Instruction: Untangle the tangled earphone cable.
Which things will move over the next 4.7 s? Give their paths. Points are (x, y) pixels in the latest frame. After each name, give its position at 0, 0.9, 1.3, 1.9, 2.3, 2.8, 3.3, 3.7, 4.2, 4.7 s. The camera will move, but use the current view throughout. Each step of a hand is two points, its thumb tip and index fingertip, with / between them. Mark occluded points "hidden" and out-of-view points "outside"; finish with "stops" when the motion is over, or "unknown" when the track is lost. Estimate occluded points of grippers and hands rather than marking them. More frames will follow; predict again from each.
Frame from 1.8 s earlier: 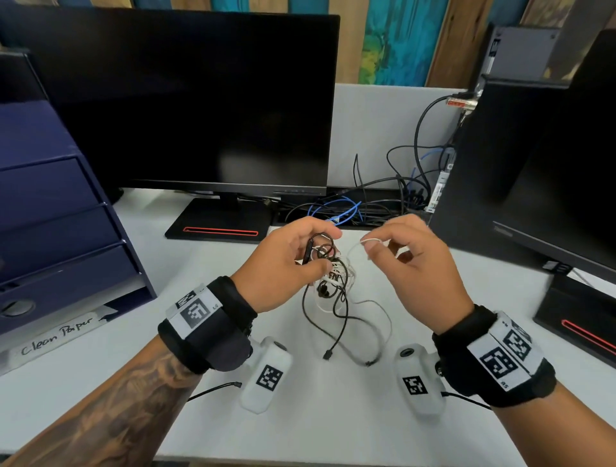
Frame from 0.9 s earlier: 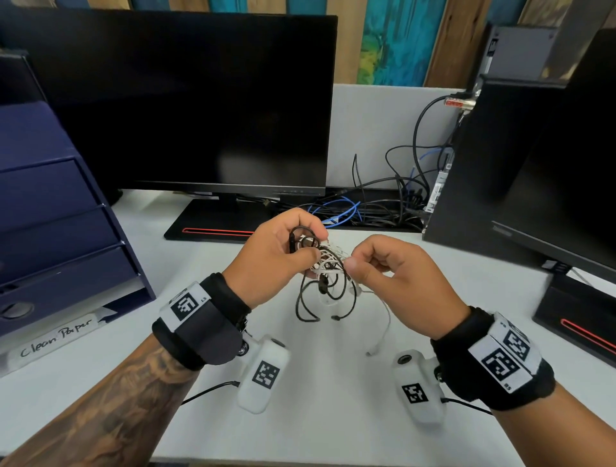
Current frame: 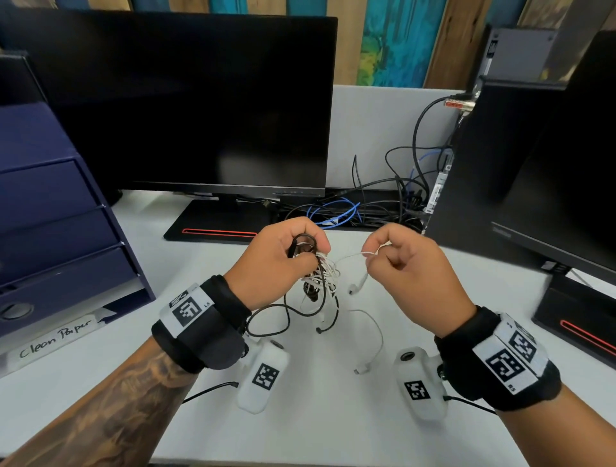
tangled black and white earphones: (319, 273) (329, 278) (330, 281) (328, 284) (324, 275) (319, 264) (324, 254) (331, 261) (341, 267) (356, 269)
left hand: (309, 259)/(326, 250) (321, 265)/(332, 253) (319, 269)/(334, 260) (319, 274)/(327, 254) (316, 269)/(333, 256) (310, 246)/(323, 240) (309, 235)/(317, 233) (310, 235)/(317, 234) (308, 248)/(319, 235) (300, 251)/(317, 210)
right hand: (370, 260)/(369, 261) (344, 269)/(348, 282) (365, 249)/(367, 243) (384, 237)/(379, 240) (361, 249)/(354, 249) (388, 224)/(382, 237) (351, 259)/(361, 260) (362, 253)/(360, 246) (362, 245)/(363, 255) (368, 242)/(380, 254)

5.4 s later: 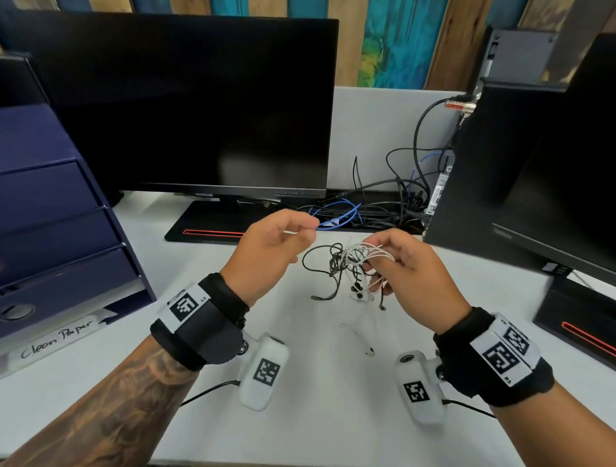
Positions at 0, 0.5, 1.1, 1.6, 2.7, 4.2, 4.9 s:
tangled black and white earphones: (352, 262) (340, 269) (338, 261) (344, 285) (302, 256) (320, 272) (326, 260)
left hand: (309, 232)/(318, 224) (334, 265)/(330, 259) (300, 228)/(306, 233) (313, 242)/(320, 236) (299, 232)/(307, 235) (322, 239)/(326, 246) (327, 243)/(328, 237)
right hand: (375, 255)/(366, 253) (367, 252)/(357, 252) (362, 256)/(362, 262) (360, 262)/(359, 265) (368, 267)/(356, 256) (340, 276)/(339, 278) (357, 249)/(358, 253)

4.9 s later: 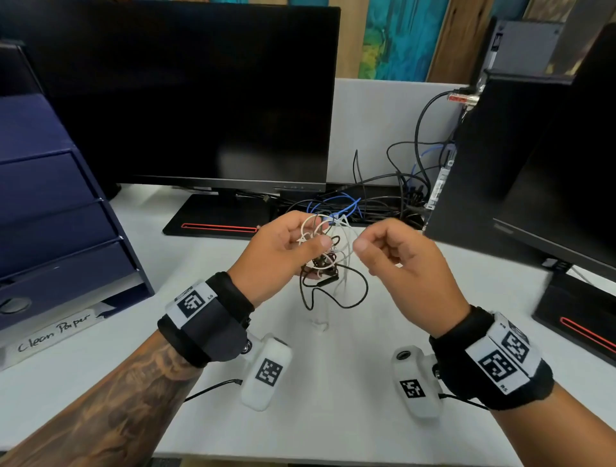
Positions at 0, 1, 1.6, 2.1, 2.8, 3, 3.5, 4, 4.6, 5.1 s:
tangled black and white earphones: (325, 254) (336, 247) (338, 271) (341, 261) (331, 241) (334, 245) (325, 245) (346, 255) (344, 258) (345, 261)
left hand: (327, 237)/(327, 231) (305, 241)/(315, 242) (323, 242)/(331, 236) (330, 257)/(326, 258) (295, 232)/(297, 240) (297, 238)/(299, 245) (293, 217)/(295, 225) (343, 256)/(329, 240) (320, 240)/(328, 237) (326, 241)/(328, 240)
right hand: (357, 243)/(358, 248) (379, 233)/(377, 238) (372, 238)/(368, 245) (375, 230)/(374, 237) (386, 222)/(386, 231) (397, 214)/(393, 227) (355, 251)/(359, 261) (360, 251)/(361, 267) (358, 244)/(357, 256) (355, 244)/(369, 241)

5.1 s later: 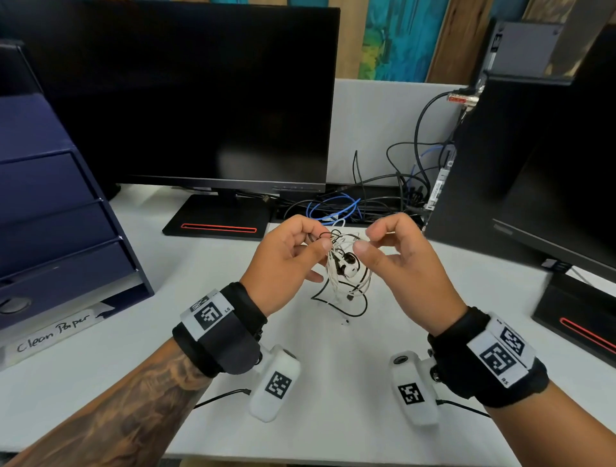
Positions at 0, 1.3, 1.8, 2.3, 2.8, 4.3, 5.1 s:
tangled black and white earphones: (345, 262) (340, 271) (341, 276) (344, 291) (341, 274) (337, 254) (325, 244)
left hand: (326, 241)/(328, 240) (330, 252)/(335, 248) (339, 253)/(352, 235) (343, 264)/(354, 260) (329, 243)/(333, 247) (328, 248)/(329, 249) (298, 233)/(301, 238)
right hand: (355, 244)/(368, 241) (342, 268)/(344, 247) (342, 262)/(359, 257) (358, 256)/(370, 259) (353, 259)/(366, 257) (344, 260)/(349, 255) (409, 227)/(407, 231)

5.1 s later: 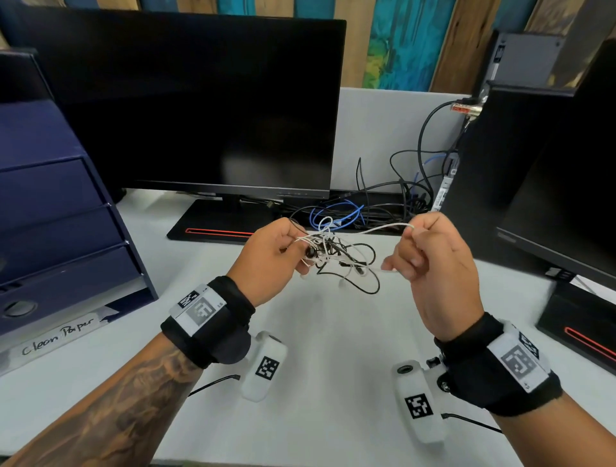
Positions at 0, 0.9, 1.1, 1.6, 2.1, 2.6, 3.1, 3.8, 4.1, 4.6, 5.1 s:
tangled black and white earphones: (329, 250) (334, 252) (328, 256) (337, 265) (336, 278) (345, 317) (335, 329) (335, 333) stops
left hand: (302, 240)/(305, 245) (304, 232)/(317, 234) (304, 236)/(316, 238) (316, 244)/(325, 247) (321, 257)/(331, 259) (340, 317)/(344, 291) (328, 322)/(321, 311) (334, 329)/(343, 311) (335, 320)/(340, 315) (341, 322)/(341, 314) (339, 324)/(341, 318)
right hand: (413, 235)/(411, 239) (406, 235)/(396, 239) (401, 233)/(396, 237) (360, 261)/(354, 252) (348, 284)/(348, 276) (352, 291)/(357, 318) (349, 324)/(353, 318) (342, 330)/(355, 323) (343, 334)/(356, 313) (339, 336)/(350, 321) (351, 310)/(346, 317)

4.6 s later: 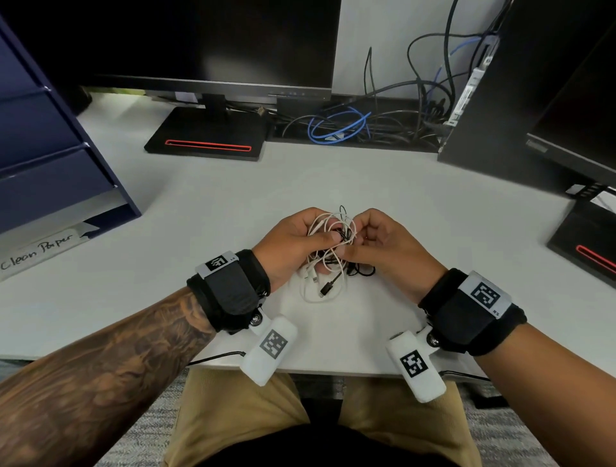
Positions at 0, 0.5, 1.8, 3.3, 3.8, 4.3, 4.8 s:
left hand: (341, 237)/(340, 229) (339, 239)/(341, 233) (325, 237)/(329, 228) (339, 239)/(337, 222) (332, 234)/(337, 225) (337, 230)/(338, 230) (339, 237)/(343, 237)
right hand: (338, 251)/(350, 237) (351, 225)/(346, 233) (361, 221)/(358, 208) (355, 227)/(343, 237) (347, 223)/(350, 246) stops

